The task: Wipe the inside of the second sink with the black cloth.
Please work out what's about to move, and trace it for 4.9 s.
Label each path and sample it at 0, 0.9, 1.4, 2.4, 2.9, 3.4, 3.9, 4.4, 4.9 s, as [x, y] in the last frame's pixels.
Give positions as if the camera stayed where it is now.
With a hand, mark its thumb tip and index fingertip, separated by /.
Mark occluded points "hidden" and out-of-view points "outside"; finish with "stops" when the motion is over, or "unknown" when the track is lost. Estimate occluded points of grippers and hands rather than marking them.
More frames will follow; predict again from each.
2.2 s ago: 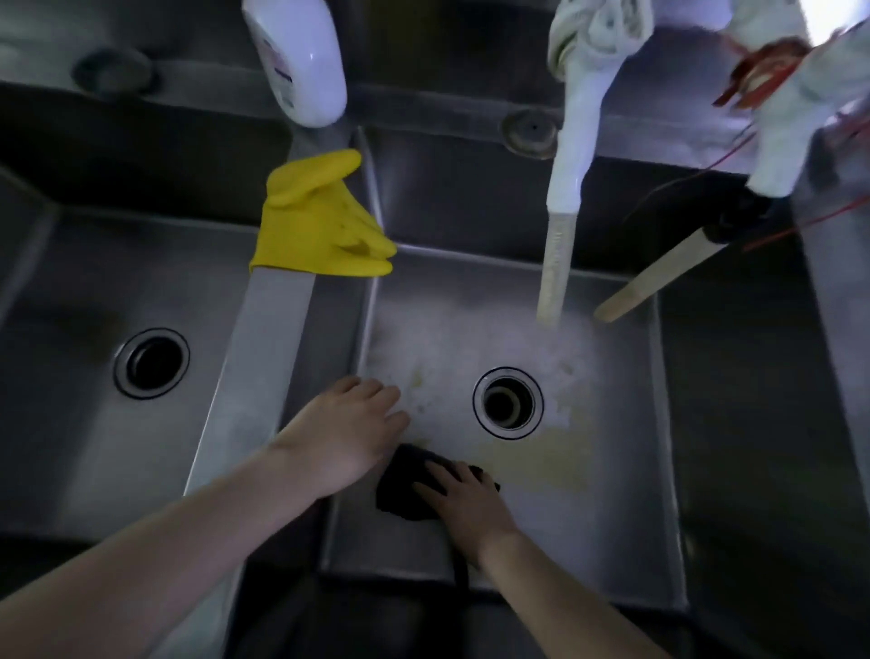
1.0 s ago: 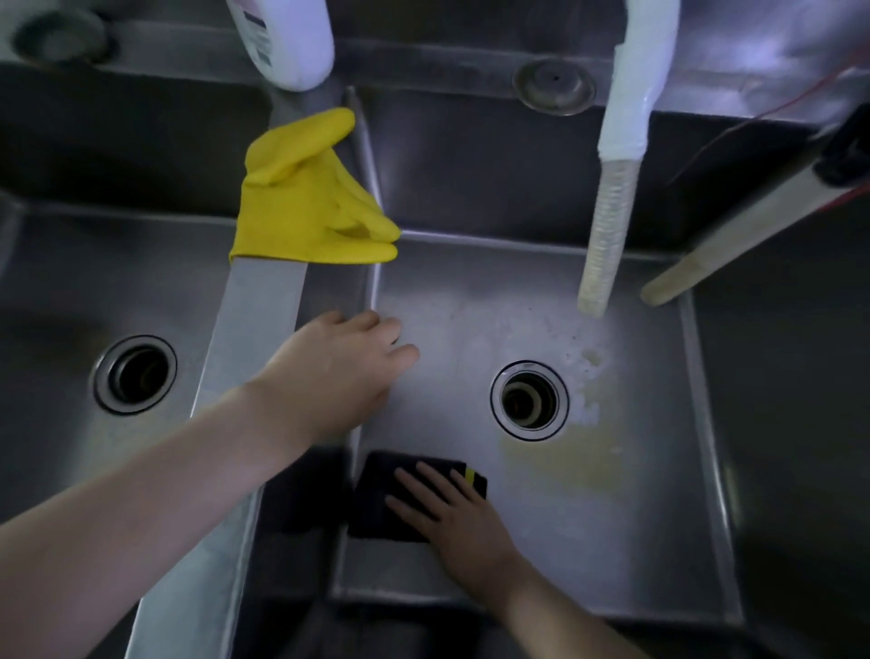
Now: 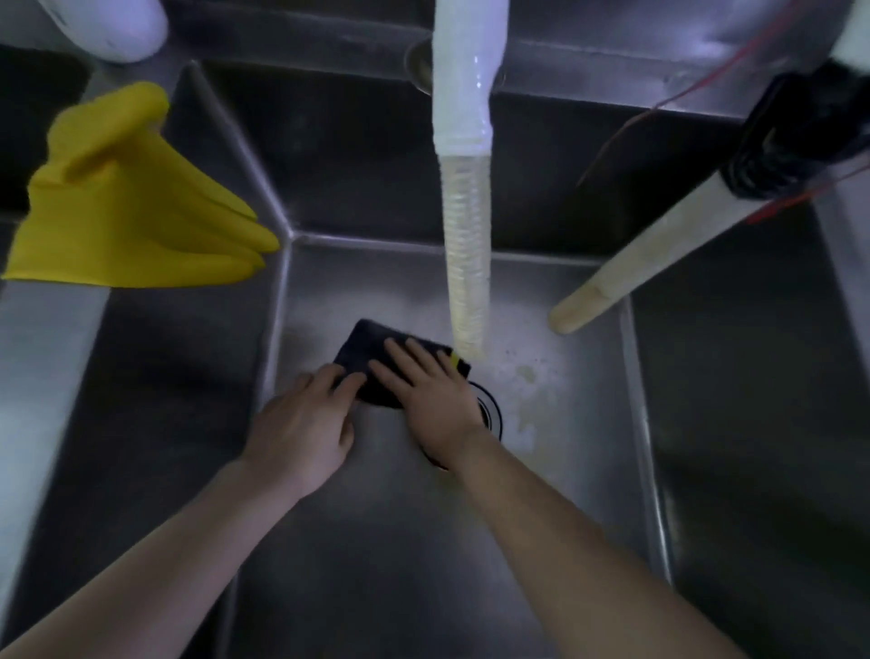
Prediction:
black cloth: [390, 361] [568, 404] [510, 583] [521, 426] [486, 492] [416, 384] [419, 473] [417, 566] [480, 584]
left hand: [349, 426]/[363, 374] [384, 504]/[400, 457] [354, 550]/[375, 496] [362, 523]/[384, 468] [370, 526]/[387, 469] [362, 470]/[374, 403] [364, 526]/[380, 469] [370, 560]/[386, 537] [422, 604]/[443, 606]
right hand: [411, 396]/[375, 353] [588, 442]/[562, 385] [570, 651]/[498, 597] [536, 476]/[508, 411] [519, 566]/[473, 503] [444, 429]/[411, 374] [446, 526]/[397, 492] [449, 552]/[425, 486] [512, 588]/[512, 545]

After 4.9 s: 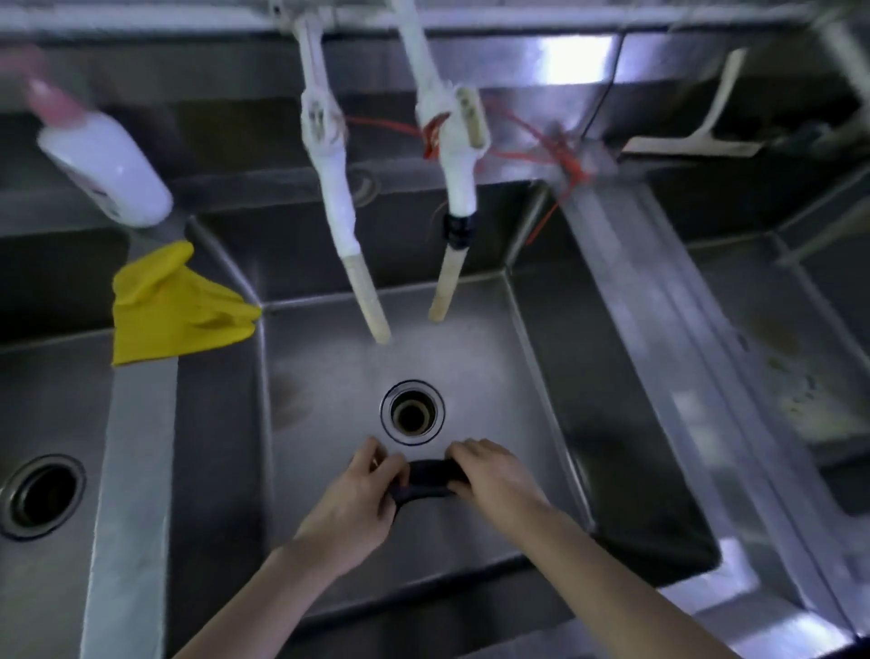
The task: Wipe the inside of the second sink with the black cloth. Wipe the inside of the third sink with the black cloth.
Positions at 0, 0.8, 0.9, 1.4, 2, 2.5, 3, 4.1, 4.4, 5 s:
black cloth: [428, 478] outside outside outside [828, 377] [730, 355] [728, 383] [652, 328] [688, 443] [651, 324]
left hand: [394, 492]/[404, 486] [865, 451]/outside outside outside [803, 369]/[807, 357] [722, 381]/[726, 366] [722, 378]/[711, 364] [712, 321]/[706, 311] [709, 327]/[702, 317] [677, 328]/[661, 305]
right hand: [451, 482]/[448, 459] outside outside outside [856, 376]/[829, 360] [775, 391]/[745, 361] [729, 408]/[697, 382] [648, 354]/[631, 326] [717, 473]/[679, 459] [655, 352]/[635, 327]

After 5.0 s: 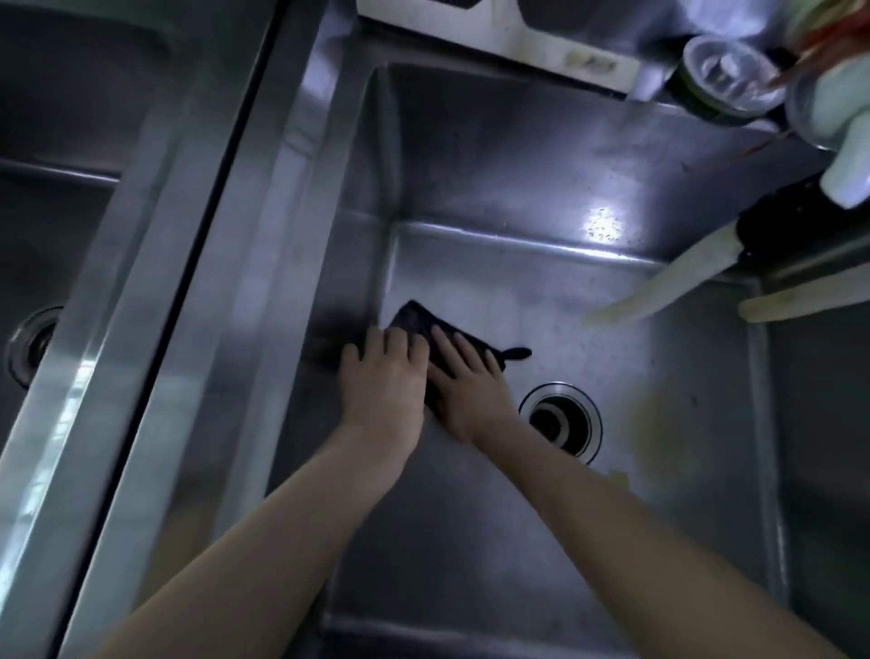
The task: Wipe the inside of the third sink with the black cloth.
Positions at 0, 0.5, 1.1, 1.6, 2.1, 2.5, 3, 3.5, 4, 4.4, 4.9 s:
black cloth: [442, 351] [455, 302] [543, 282] [602, 373] [717, 341] [649, 478] [723, 385] [677, 614] [580, 477] [589, 561] [534, 475]
left hand: [409, 370]/[414, 325] [430, 376]/[430, 324] [471, 416]/[483, 366] [517, 451]/[537, 402] [531, 448]/[555, 402] [545, 517]/[568, 470] [518, 504]/[539, 461] [466, 573]/[491, 519] [490, 535]/[514, 480] [511, 570]/[515, 533] [452, 518]/[469, 467]
right hand: [424, 393]/[413, 346] [446, 344]/[445, 297] [549, 319]/[543, 270] [605, 413]/[595, 363] [717, 377]/[702, 327] [647, 519]/[633, 467] [716, 413]/[704, 369] [727, 650]/[677, 632] [610, 519]/[572, 479] [633, 605]/[583, 575] [550, 527]/[525, 472]

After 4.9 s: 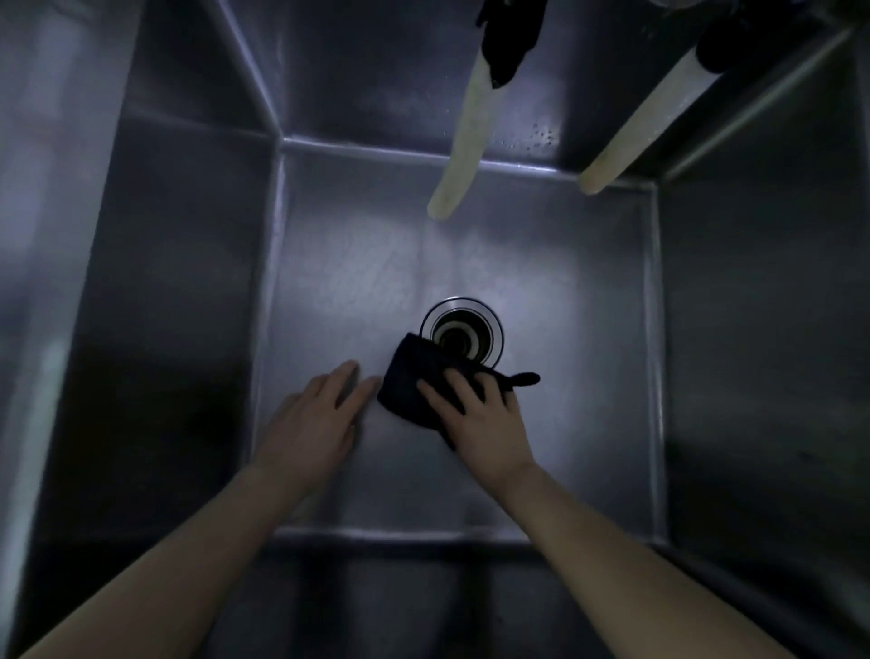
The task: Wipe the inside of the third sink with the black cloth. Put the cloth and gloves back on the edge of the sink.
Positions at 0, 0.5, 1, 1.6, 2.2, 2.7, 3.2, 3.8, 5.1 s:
black cloth: [435, 385] [544, 402] [460, 263] [381, 409] [358, 428] hidden hidden hidden hidden
left hand: [349, 428]/[368, 382] [416, 439]/[439, 394] [396, 362]/[406, 311] [346, 417]/[345, 375] [339, 408]/[339, 403] outside unknown
right hand: [452, 431]/[424, 382] [557, 446]/[539, 402] [459, 306]/[447, 262] [390, 439]/[382, 384] [371, 421]/[380, 391] [214, 488]/[241, 425] unknown

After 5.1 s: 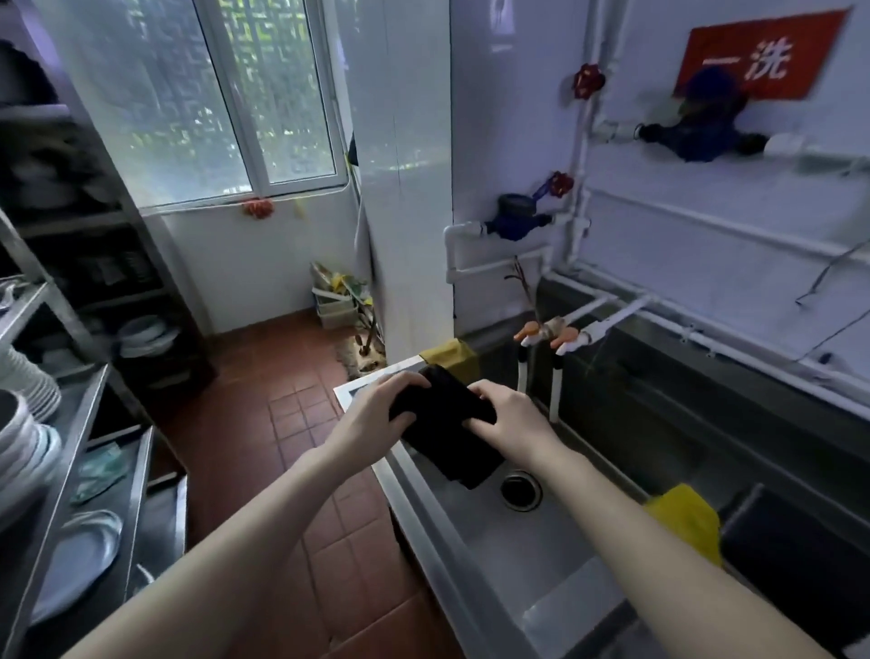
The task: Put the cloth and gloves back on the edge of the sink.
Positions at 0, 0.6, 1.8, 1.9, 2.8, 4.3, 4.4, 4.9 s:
black cloth: [449, 425] [411, 383] [398, 402] [397, 400] [398, 393] stops
yellow rubber glove: [687, 520] [687, 520] [687, 520] [687, 520] [687, 520] [665, 518] [648, 509] [530, 460]
left hand: [407, 418]/[428, 383] [378, 355]/[394, 338] [375, 384]/[392, 367] [375, 385]/[392, 368] [512, 523]/[533, 522] [639, 478]/[647, 480] [628, 471]/[637, 473] [518, 411]/[527, 425]
right hand: [466, 419]/[462, 397] [412, 361]/[416, 350] [386, 396]/[395, 380] [386, 388]/[395, 374] [586, 620]/[586, 615] [706, 536]/[712, 534] [705, 539]/[705, 534] [584, 475]/[586, 475]

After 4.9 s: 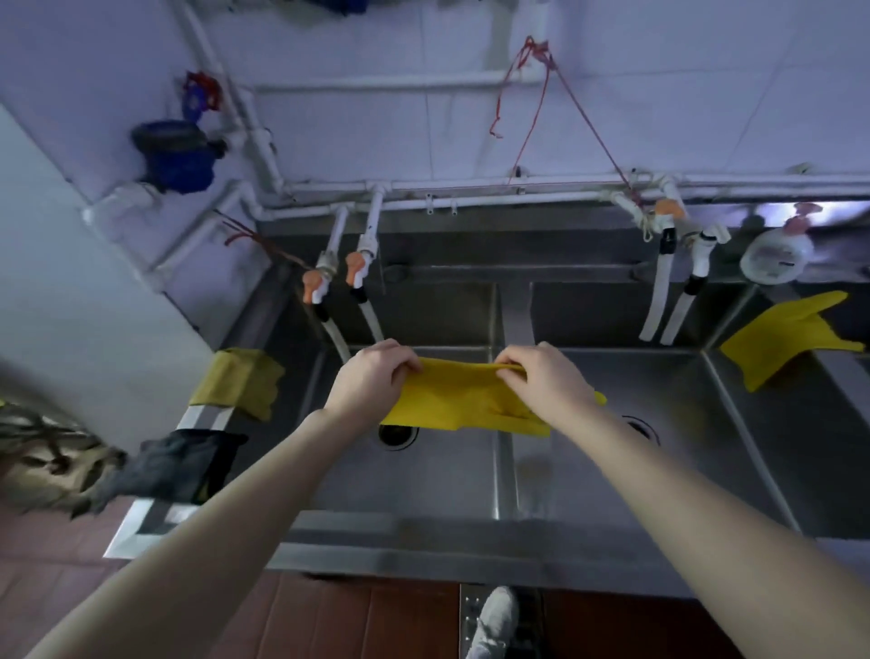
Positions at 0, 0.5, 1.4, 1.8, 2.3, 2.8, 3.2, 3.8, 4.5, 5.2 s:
yellow rubber glove: [786, 336] [786, 336] [786, 336] [786, 336] [786, 336] [786, 336] [786, 336] [794, 334] [783, 359] [687, 427]
yellow rubber glove: [462, 395] [298, 441] [246, 423] [251, 421] [237, 407] stops
left hand: [400, 364]/[418, 369] [187, 427]/[212, 421] [179, 399]/[192, 380] [186, 399]/[201, 381] [458, 405]/[475, 401] [752, 453]/[767, 459] [809, 379]/[826, 382] [799, 325]/[788, 314] [786, 322]/[786, 311] [703, 402]/[706, 385]
right hand: [498, 367]/[495, 366] [326, 408]/[310, 412] [228, 401]/[235, 374] [245, 412]/[252, 404] [559, 468]/[539, 470] outside outside [866, 328]/[852, 300] [817, 328]/[810, 313] [760, 400]/[754, 386]

